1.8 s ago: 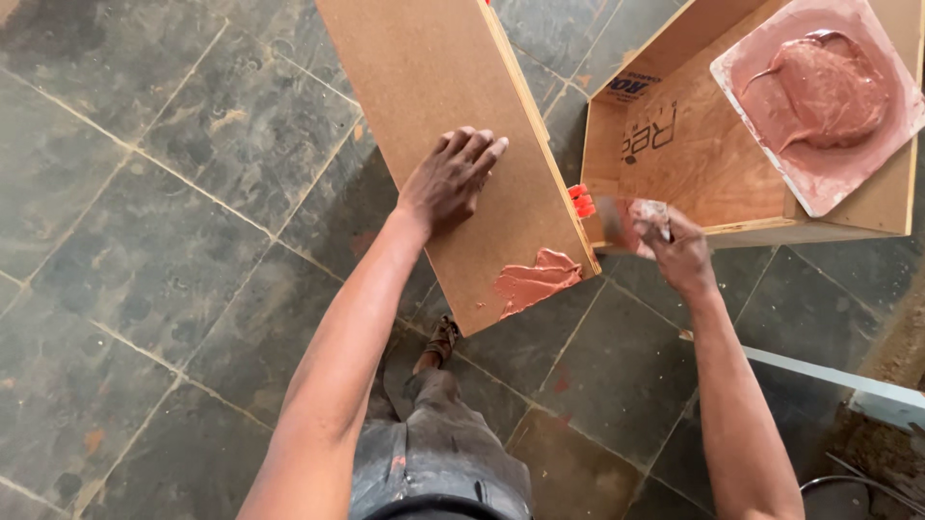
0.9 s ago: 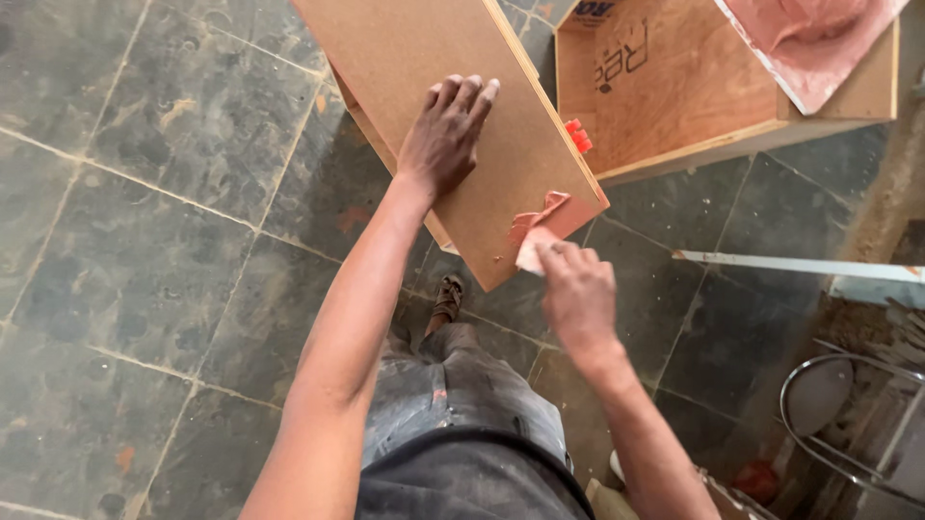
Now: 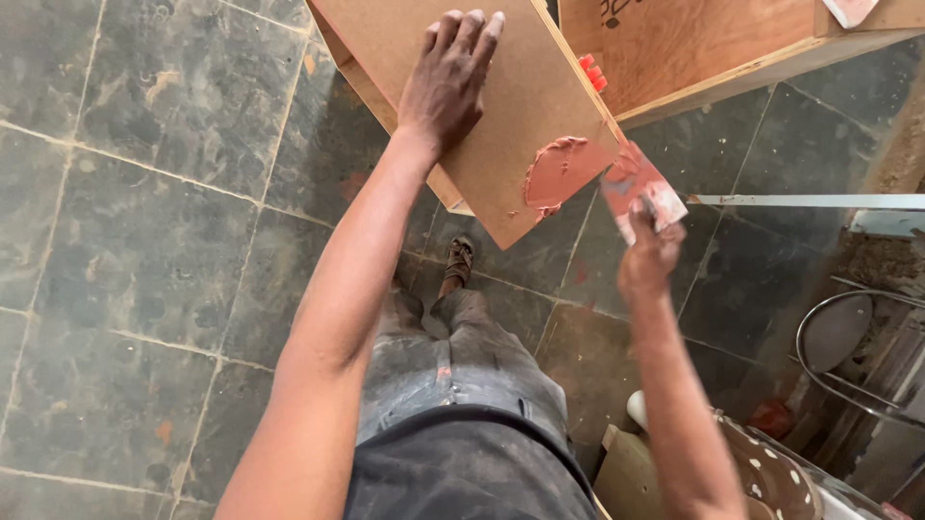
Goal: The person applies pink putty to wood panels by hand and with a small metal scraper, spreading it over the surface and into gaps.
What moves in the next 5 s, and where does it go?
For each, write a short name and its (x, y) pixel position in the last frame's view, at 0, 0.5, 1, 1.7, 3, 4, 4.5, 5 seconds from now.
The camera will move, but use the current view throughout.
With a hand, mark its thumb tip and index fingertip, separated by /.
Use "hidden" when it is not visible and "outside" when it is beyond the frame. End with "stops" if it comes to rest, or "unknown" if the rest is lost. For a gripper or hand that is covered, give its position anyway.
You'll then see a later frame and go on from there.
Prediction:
small metal putty scraper: (642, 192) (568, 246) (557, 230) (606, 202) (559, 215) (506, 264) (495, 285) (548, 199)
left hand: (470, 71)/(492, 12) (475, 69)/(490, 15) (480, 65)/(492, 14) (479, 64)/(488, 14) (477, 65)/(483, 16) (501, 84)/(512, 39) (495, 91)/(506, 44) (493, 101)/(508, 53)
right hand: (634, 205)/(646, 187) (567, 256)/(575, 242) (555, 248)/(540, 220) (630, 216)/(594, 200) (565, 225)/(551, 200) (521, 287)/(512, 250) (500, 302)/(493, 265) (562, 224)/(551, 189)

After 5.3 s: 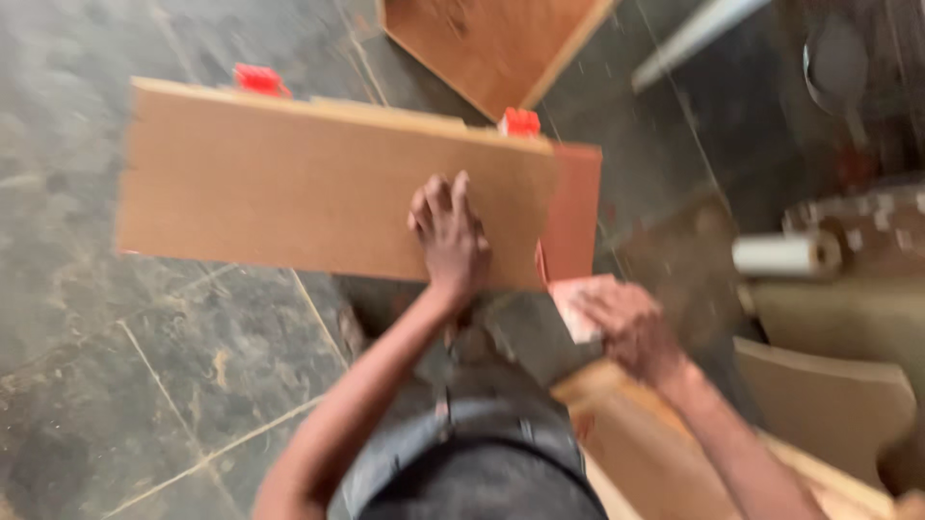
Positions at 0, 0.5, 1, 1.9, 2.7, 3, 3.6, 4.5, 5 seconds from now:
small metal putty scraper: (581, 306) (553, 292) (576, 262) (539, 276) (564, 276) (420, 288) (374, 320) (616, 211) (557, 258)
left hand: (471, 218)/(460, 176) (364, 195)/(369, 152) (366, 198)/(368, 155) (368, 213)/(375, 168) (267, 118)/(257, 96) (277, 115)/(261, 123) (270, 115)/(256, 123) (239, 112)/(232, 119) (250, 109)/(240, 117)
right hand: (603, 324)/(577, 298) (553, 307)/(543, 280) (599, 283)/(573, 254) (531, 292)/(534, 270) (567, 293)/(559, 263) (445, 312)/(436, 284) (392, 330)/(389, 308) (641, 237)/(621, 215) (570, 280)/(554, 251)

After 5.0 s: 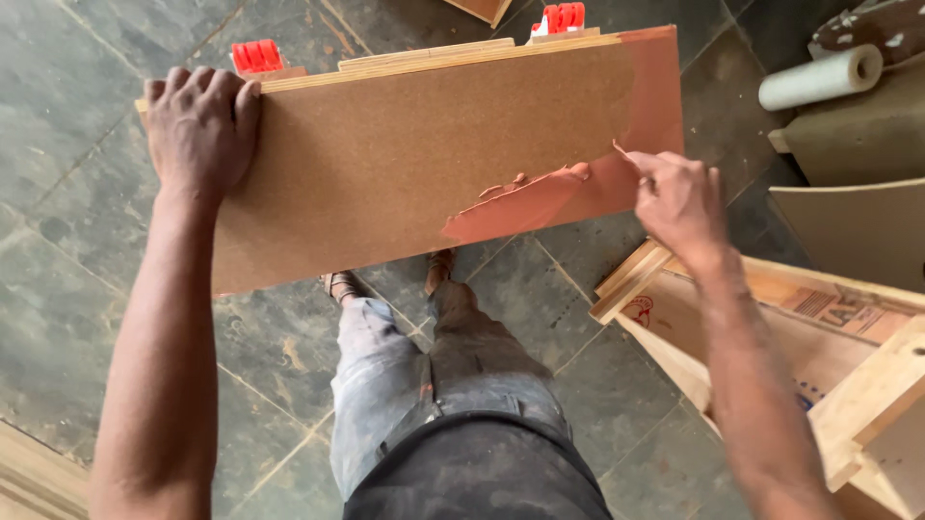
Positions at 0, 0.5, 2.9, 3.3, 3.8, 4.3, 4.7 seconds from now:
small metal putty scraper: (627, 156) (393, 246) (545, 260) (540, 257) (625, 160) (365, 256) (380, 244)
left hand: (244, 88)/(235, 100) (287, 69)/(269, 77) unknown
right hand: (646, 176)/(622, 150) (419, 257)/(408, 230) (547, 272)/(545, 261) (539, 261)/(540, 254) (635, 186)/(627, 152) (383, 288)/(369, 249) (387, 258)/(382, 234)

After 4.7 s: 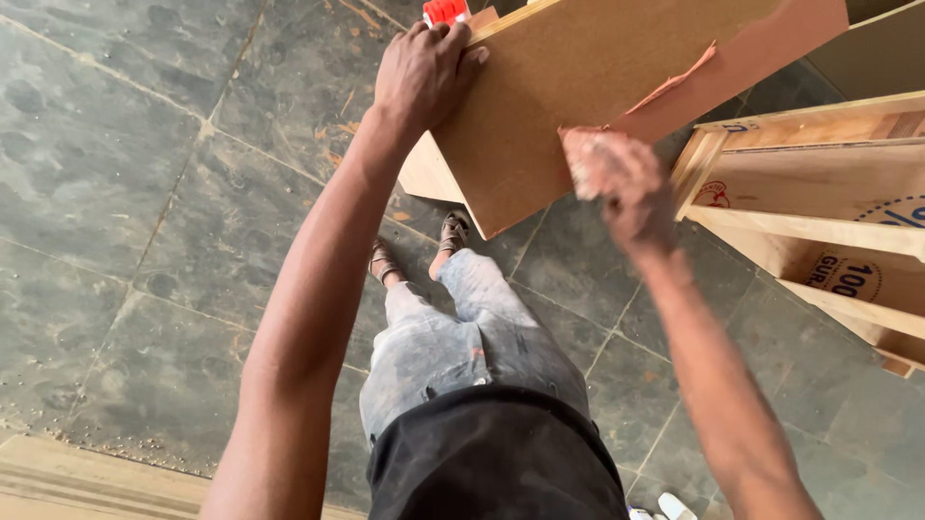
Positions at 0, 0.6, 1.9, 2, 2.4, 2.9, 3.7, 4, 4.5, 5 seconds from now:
small metal putty scraper: (582, 159) (748, 36) (479, 270) (484, 261) (508, 208) (473, 226) (416, 149) (376, 154) (346, 93) (364, 285)
left hand: (486, 46)/(461, 36) (474, 60)/(452, 48) (488, 92)/(478, 56) (491, 106)/(483, 83) (455, 125)/(450, 96) (440, 151)/(453, 131) (426, 139)/(435, 151) (431, 131)/(418, 142) (401, 120)/(450, 110) (408, 90)/(444, 108)
right hand: (592, 170)/(584, 148) (763, 44)/(750, 16) (489, 287)/(476, 253) (504, 288)/(492, 253) (511, 231)/(506, 205) (459, 255)/(477, 231) (388, 172)/(418, 151) (351, 185)/(398, 149) (297, 110)/(352, 99) (362, 301)/(398, 296)

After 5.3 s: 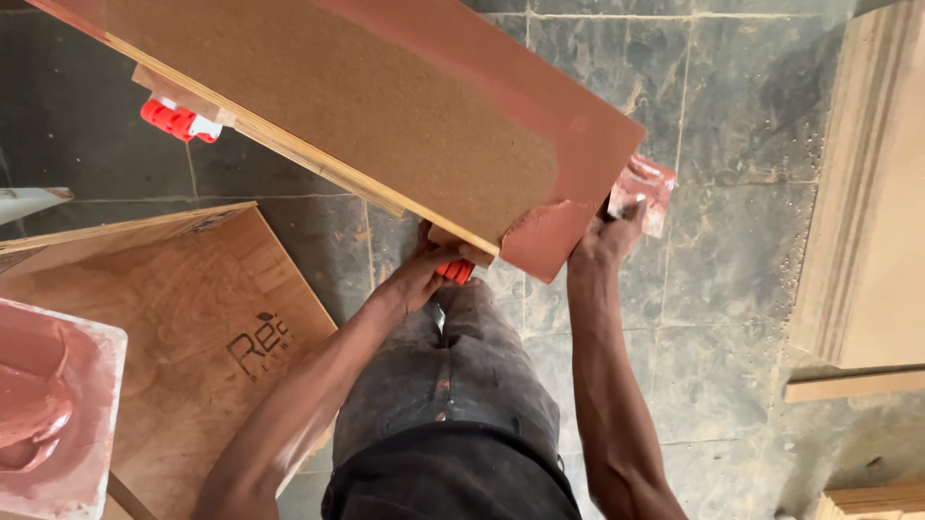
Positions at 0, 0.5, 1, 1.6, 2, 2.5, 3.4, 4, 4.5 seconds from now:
small metal putty scraper: (642, 194) (716, 26) (747, 38) (651, 85) (605, 116) (625, 117) (434, 66) (387, 74) (498, 88)
left hand: (462, 248)/(440, 208) (514, 164)/(474, 133) (490, 169)/(465, 145) (292, 86)/(215, 58) (300, 91)/(229, 56) (310, 88)/(233, 43) (325, 90)/(248, 49) (325, 94)/(246, 36) (324, 97)/(254, 49)
right hand: (657, 188)/(633, 160) (738, 12)/outside (742, 40)/(753, 12) (686, 101)/(653, 83) (615, 143)/(605, 103) (633, 138)/(626, 90) (448, 70)/(428, 42) (420, 103)/(404, 49) (492, 100)/(511, 46)

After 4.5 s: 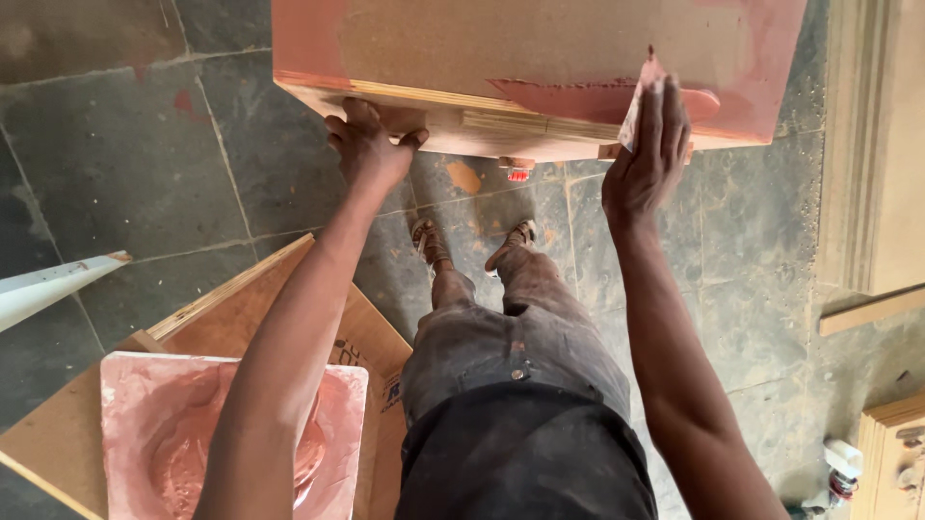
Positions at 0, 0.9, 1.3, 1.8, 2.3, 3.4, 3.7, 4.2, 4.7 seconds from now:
small metal putty scraper: (642, 101) (726, 155) (674, 170) (761, 101) (530, 96) (844, 188) (799, 106) outside outside
wooden cabinet with red caster wheels: (535, 55) (535, 55) (535, 55) (535, 55) (535, 55) (535, 55) (531, 33) (549, 15) (558, 52)
left hand: (430, 129)/(361, 95) (427, 124)/(349, 78) (423, 127)/(349, 89) (406, 134)/(345, 103) (406, 144)/(352, 104) (397, 150)/(386, 131) (387, 156)/(380, 146) (444, 200)/(433, 189) (488, 216)/(455, 211)
right hand: (637, 112)/(654, 64) (717, 174)/(759, 144) (689, 160)/(693, 155) (783, 120)/(766, 93) (552, 136)/(539, 89) (866, 180)/(846, 154) (802, 107)/(769, 80) outside outside

